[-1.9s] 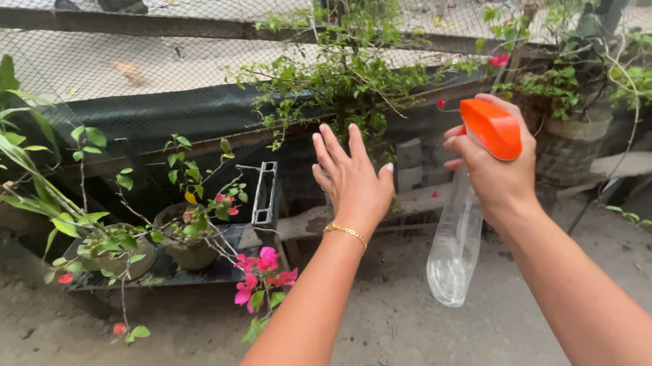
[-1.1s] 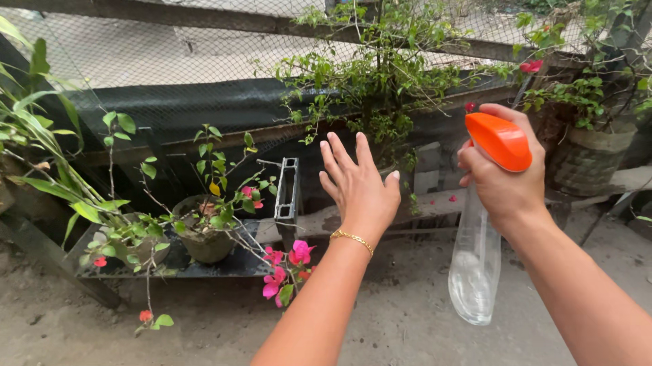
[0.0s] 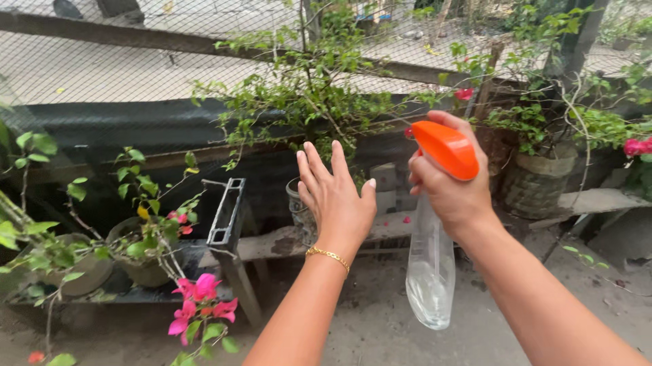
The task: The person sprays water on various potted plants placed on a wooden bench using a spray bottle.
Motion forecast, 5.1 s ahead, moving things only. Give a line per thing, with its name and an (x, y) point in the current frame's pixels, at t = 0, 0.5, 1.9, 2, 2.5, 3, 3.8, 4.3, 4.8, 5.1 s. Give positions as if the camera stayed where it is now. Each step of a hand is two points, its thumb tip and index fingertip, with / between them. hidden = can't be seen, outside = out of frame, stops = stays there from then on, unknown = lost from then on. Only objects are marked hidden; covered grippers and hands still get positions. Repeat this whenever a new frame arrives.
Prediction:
clear spray bottle with orange head: (446, 153) (465, 147) (401, 152) (402, 151) (399, 151) (411, 148) (435, 149) (432, 148) (443, 158) (440, 157)
left hand: (372, 183)/(332, 143) (452, 201)/(434, 131) (419, 141)/(398, 135) (420, 140)/(401, 141) (414, 149)/(398, 137) (427, 145)/(409, 142) (453, 145)/(434, 136) (450, 144)/(428, 143) (465, 147)/(442, 152) (461, 148)/(439, 152)
right hand: (412, 160)/(429, 116) (434, 146)/(438, 130) (470, 161)/(479, 136) (468, 160)/(479, 132) (467, 158)/(478, 131) (478, 160)/(490, 127) (513, 165)/(519, 126) (516, 158)/(519, 116) (528, 169)/(525, 129) (545, 167)/(543, 129)

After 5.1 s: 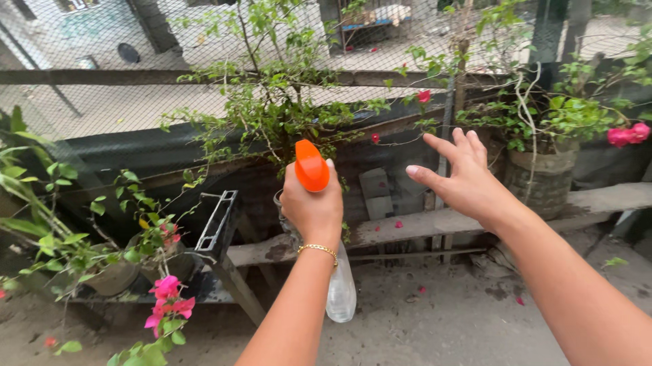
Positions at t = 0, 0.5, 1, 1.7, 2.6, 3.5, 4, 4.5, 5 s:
clear spray bottle with orange head: (312, 170) (326, 170) (309, 191) (273, 194) (273, 196) (296, 182) (347, 169) (369, 167) (371, 165)
left hand: (329, 161)/(313, 165) (345, 163)/(326, 170) (329, 184)/(310, 187) (292, 190)/(277, 192) (290, 194)/(276, 196) (318, 172)/(299, 175) (314, 175)/(296, 161) (311, 186)/(285, 170) (315, 189)/(288, 172)
right hand: (410, 174)/(425, 138) (433, 177)/(450, 138) (410, 193)/(423, 158) (326, 192)/(339, 160) (318, 197)/(332, 166) (297, 221)/(290, 192) (326, 183)/(327, 167) (344, 175)/(348, 174) (348, 174)/(351, 172)

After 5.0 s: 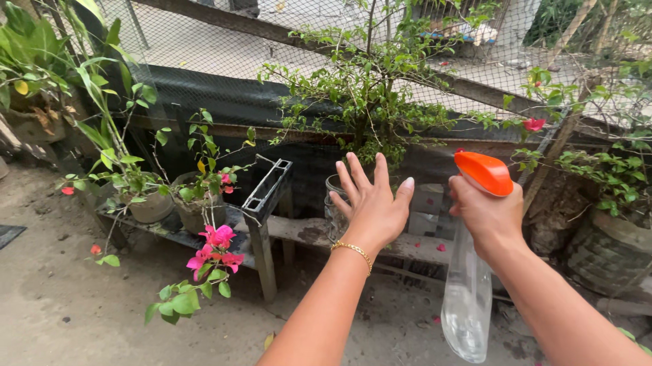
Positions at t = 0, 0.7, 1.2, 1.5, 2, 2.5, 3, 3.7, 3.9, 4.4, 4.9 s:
clear spray bottle with orange head: (485, 176) (486, 172) (466, 172) (455, 177) (462, 173) (499, 153) (525, 145) (552, 151) (544, 148) (512, 127) (470, 124)
left hand: (411, 183)/(378, 156) (407, 184)/(374, 159) (395, 187)/(363, 161) (388, 189)/(358, 164) (394, 187)/(363, 162) (407, 184)/(374, 156) (414, 178)/(382, 150) (438, 171)/(407, 141) (440, 169)/(407, 138) (418, 156)/(384, 127) (393, 154)/(360, 124)
right hand: (453, 178)/(455, 177) (456, 177)/(456, 180) (436, 178)/(439, 176) (428, 185)/(429, 180) (434, 181)/(436, 184) (464, 153)/(466, 147) (487, 143)/(493, 137) (515, 149)/(518, 147) (508, 150)/(511, 144) (474, 129)/(476, 123) (433, 129)/(436, 124)

